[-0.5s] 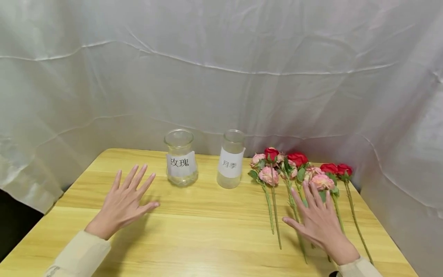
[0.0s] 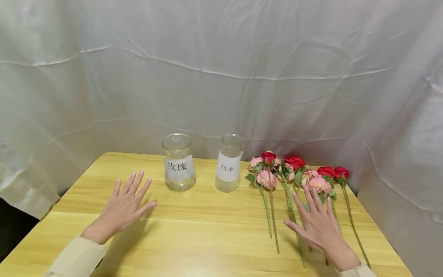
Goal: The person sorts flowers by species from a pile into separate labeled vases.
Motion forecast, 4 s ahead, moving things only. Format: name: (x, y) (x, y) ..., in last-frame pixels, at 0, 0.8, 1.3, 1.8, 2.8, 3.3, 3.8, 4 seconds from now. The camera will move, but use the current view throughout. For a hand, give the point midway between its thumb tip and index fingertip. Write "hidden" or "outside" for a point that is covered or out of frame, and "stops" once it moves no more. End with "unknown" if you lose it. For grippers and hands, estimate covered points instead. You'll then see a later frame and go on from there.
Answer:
small red rose with bare stem: (271, 194) (271, 194) (271, 194) (270, 194) (275, 183) (278, 159) (278, 138) (277, 129)
left hand: (155, 191) (163, 154) (168, 144) stops
right hand: (289, 205) (282, 185) (275, 183) (272, 190) (277, 182) (279, 159) (276, 141) (274, 134)

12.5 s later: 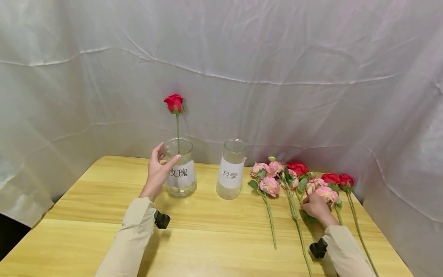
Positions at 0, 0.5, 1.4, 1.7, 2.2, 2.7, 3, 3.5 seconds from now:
large red rose with leafy stem: (301, 197) (302, 194) (310, 176) (315, 171) (322, 161) (327, 153) (323, 146) (309, 128)
right hand: (307, 207) (308, 204) (309, 182) (314, 176) (317, 165) (315, 158) (311, 150) (300, 133)

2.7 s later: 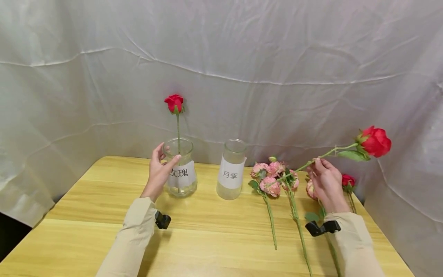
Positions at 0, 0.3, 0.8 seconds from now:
large red rose with leafy stem: (328, 153) (324, 146) (310, 128)
right hand: (316, 158) (312, 150) (300, 133)

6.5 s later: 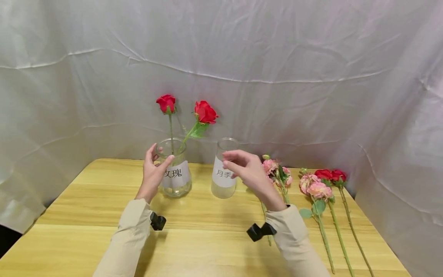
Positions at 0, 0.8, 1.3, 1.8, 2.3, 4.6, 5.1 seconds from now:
large red rose with leafy stem: (331, 205) (331, 205) (331, 205) (331, 205) (331, 205) hidden (330, 184)

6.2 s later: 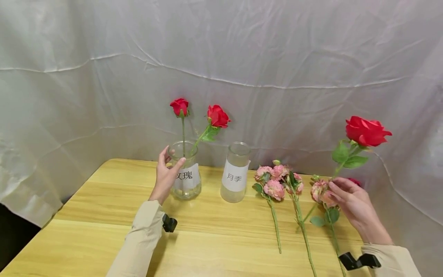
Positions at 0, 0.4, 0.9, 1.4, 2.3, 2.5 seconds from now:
large red rose with leafy stem: (336, 174) (325, 168) (318, 160) (305, 143) (273, 116) (261, 115)
right hand: (331, 183) (323, 174) (312, 168) (293, 150) (260, 122) (252, 120)

